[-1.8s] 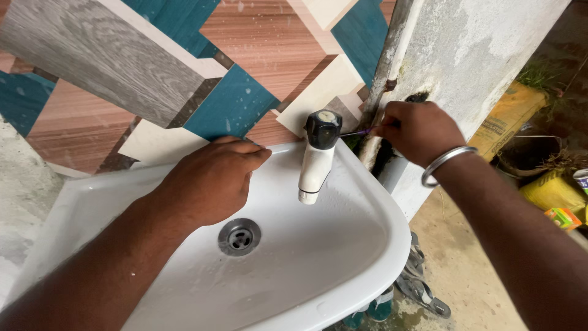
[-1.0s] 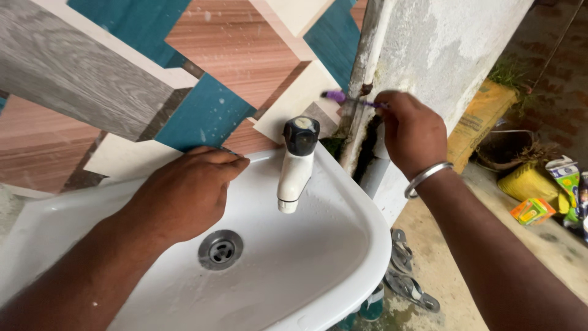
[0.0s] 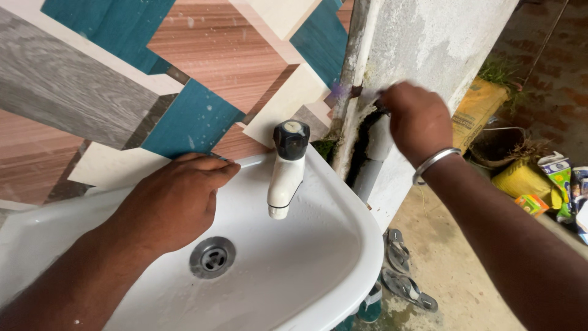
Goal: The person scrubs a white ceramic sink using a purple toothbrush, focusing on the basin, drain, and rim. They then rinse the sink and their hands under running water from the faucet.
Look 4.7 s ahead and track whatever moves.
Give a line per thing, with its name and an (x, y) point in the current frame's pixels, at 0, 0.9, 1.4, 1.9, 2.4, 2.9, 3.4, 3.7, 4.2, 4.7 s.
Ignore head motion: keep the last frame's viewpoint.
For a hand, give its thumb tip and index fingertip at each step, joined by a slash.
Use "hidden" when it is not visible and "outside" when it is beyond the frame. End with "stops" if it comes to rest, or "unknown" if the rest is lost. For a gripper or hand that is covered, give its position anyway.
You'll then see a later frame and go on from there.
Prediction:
purple and black toothbrush: (375, 95) (371, 109) (371, 74) (383, 68) (345, 159) (400, 223) (376, 200) (354, 181) (374, 207) (374, 207)
left hand: (207, 189)/(237, 165) (214, 190)/(237, 164) (208, 196)/(235, 166) (218, 201)/(236, 165) (216, 197)/(238, 164) (252, 196)/(251, 159) (279, 212)/(293, 187) (283, 210)/(294, 191) (284, 215)/(291, 197) (288, 213)/(294, 195)
right hand: (388, 99)/(378, 104) (373, 111)/(377, 120) (375, 84)/(373, 87) (382, 85)/(383, 85) (338, 170)/(341, 160) (418, 246)/(407, 210) (422, 219)/(382, 203) (374, 206)/(347, 178) (402, 231)/(371, 201) (406, 228)/(373, 201)

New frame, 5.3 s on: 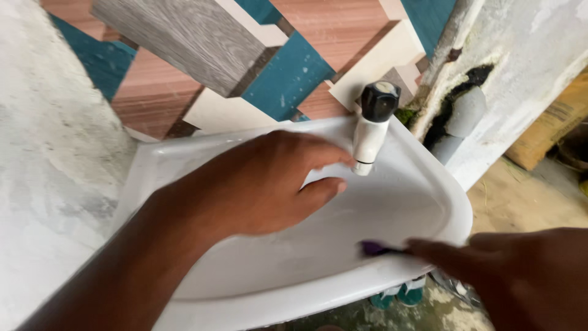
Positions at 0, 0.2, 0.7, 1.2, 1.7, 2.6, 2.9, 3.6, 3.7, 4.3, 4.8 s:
purple and black toothbrush: (415, 253) (290, 274) (300, 227) (218, 246) (185, 190) (167, 152) (212, 90) (258, 133) (272, 121) (277, 129) (192, 173)
left hand: (329, 193)/(338, 176) (248, 232)/(257, 233) (147, 257)/(172, 221) (125, 263)/(85, 222) (113, 250)/(117, 225) (113, 254)/(110, 220) (125, 257)/(110, 215) (147, 201)/(125, 172) (143, 200)/(123, 168) (136, 206)/(122, 173) (122, 192)/(122, 170)
right hand: (433, 287)/(393, 250) (374, 279)/(331, 261) (324, 244)/(282, 248) (234, 250)/(233, 252) (187, 214)/(191, 216) (192, 153)/(193, 151) (235, 106)/(235, 97) (268, 117)/(266, 110) (286, 130)/(295, 129) (316, 152)/(313, 144) (209, 185)/(220, 188)

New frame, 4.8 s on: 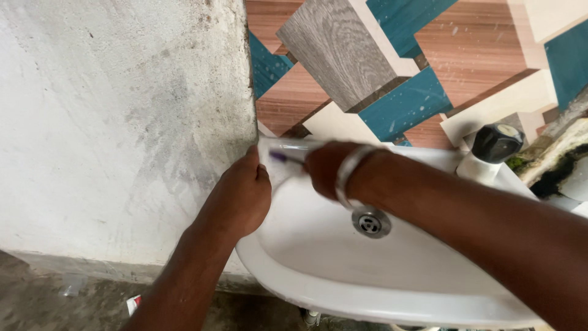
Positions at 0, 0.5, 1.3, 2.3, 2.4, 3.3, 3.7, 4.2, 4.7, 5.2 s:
purple and black toothbrush: (306, 164) (307, 202) (307, 173) (339, 146) (309, 169) (283, 179) (306, 268) (284, 252) (293, 169) (366, 261)
left hand: (261, 166)/(257, 148) (258, 165)/(258, 154) (261, 166)/(261, 164) (263, 167)/(258, 157) (263, 168)/(260, 161) (268, 174)/(273, 177) (253, 169)/(265, 171) (254, 171)/(268, 177) (253, 172)/(268, 168) (269, 176)/(265, 171)
right hand: (319, 177)/(324, 183) (314, 206)/(325, 213) (329, 174)/(338, 174) (354, 180)/(358, 180) (332, 186)/(339, 189) (283, 197)/(273, 185) (325, 273)/(316, 268) (301, 241)/(287, 251) (310, 180)/(292, 172) (382, 267)/(388, 275)

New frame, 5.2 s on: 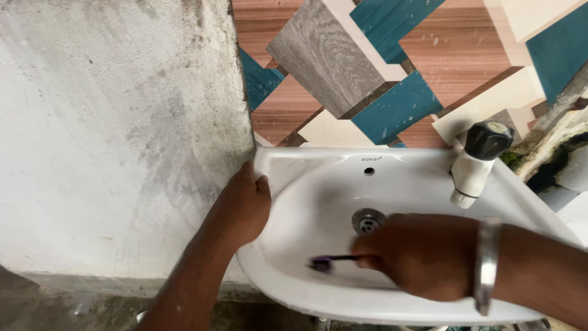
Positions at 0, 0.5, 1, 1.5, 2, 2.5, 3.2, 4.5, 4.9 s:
purple and black toothbrush: (359, 257) (410, 235) (351, 241) (432, 242) (378, 218) (369, 219) (413, 241) (368, 238) (389, 176)
left hand: (263, 179)/(259, 175) (266, 194)/(286, 170) (265, 189)/(295, 167) (265, 189)/(294, 166) (270, 188)/(297, 167) (268, 187)/(295, 167) stops
right hand: (375, 262)/(382, 269) (438, 269)/(427, 262) (377, 253)/(369, 257) (436, 256)/(434, 261) (412, 256)/(406, 252) (398, 241)/(393, 238) (424, 250)/(427, 253) (379, 244)/(349, 240) (407, 186)/(404, 185)

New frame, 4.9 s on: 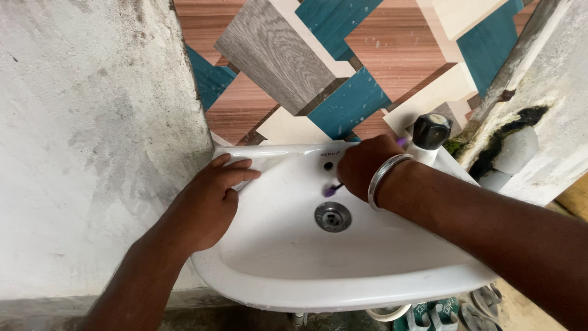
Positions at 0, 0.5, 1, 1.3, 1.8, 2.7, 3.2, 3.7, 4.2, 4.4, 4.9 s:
purple and black toothbrush: (354, 175) (329, 143) (317, 145) (322, 148) (292, 160) (298, 146) (310, 176) (253, 156) (321, 147) (298, 145) (364, 144)
left hand: (229, 195)/(258, 176) (230, 191)/(258, 174) (230, 192)/(259, 175) (231, 192)/(258, 175) (232, 192)/(244, 156) (222, 187)/(215, 158) (320, 155)/(324, 176) (263, 159)/(262, 148) (325, 150)/(314, 153) (301, 146)/(287, 150) (353, 143)/(357, 144)
right hand: (370, 183)/(368, 182) (333, 147)/(333, 149) (335, 156)/(338, 156) (322, 158)/(323, 155) (300, 173)/(304, 167) (309, 159)/(313, 159) (313, 183)/(308, 165) (419, 153)/(417, 141) (427, 150)/(415, 142) (425, 150)/(416, 143) (422, 150)/(414, 143)

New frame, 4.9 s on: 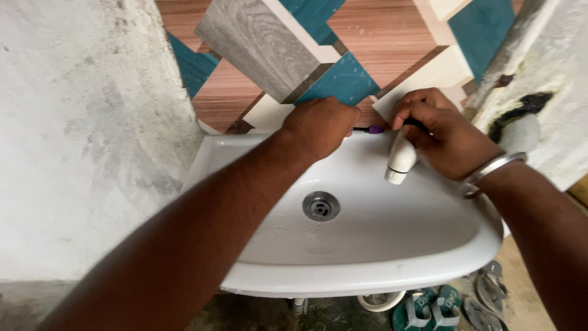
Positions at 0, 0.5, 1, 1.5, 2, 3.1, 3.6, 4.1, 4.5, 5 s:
purple and black toothbrush: (349, 130) (203, 137) (222, 134) (205, 131) (200, 136) (168, 175) (171, 178) (155, 212) (181, 160) (175, 172)
left hand: (337, 128)/(341, 129) (206, 140)/(197, 147) (223, 132)/(217, 141) (209, 131)/(202, 137) (201, 137)/(190, 147) (164, 183)/(170, 185) (155, 185)/(167, 192) (135, 228)/(145, 212) (177, 169)/(176, 173) (167, 183)/(164, 187)
right hand: (406, 136)/(397, 129) (405, 133)/(399, 125) (405, 130)/(403, 108) (405, 131)/(404, 112) (404, 132)/(403, 114) stops

